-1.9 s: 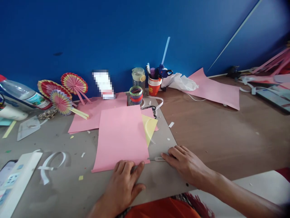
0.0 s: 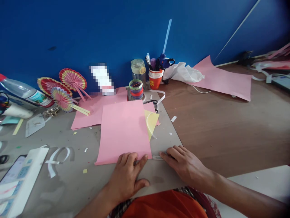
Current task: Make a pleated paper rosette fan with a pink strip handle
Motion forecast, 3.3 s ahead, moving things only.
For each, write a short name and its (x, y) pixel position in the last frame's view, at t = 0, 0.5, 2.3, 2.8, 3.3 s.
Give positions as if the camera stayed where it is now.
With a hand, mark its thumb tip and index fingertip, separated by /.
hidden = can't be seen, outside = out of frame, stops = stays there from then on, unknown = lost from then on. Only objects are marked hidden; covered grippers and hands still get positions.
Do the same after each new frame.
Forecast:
small silver craft knife: (159, 157) (157, 158) hidden (154, 165) (152, 169)
pink paper sheet with a folded edge: (124, 130) (124, 130) (128, 130) stops
left hand: (149, 186)/(148, 155) (149, 186)/(148, 155) (140, 162)/(152, 161) stops

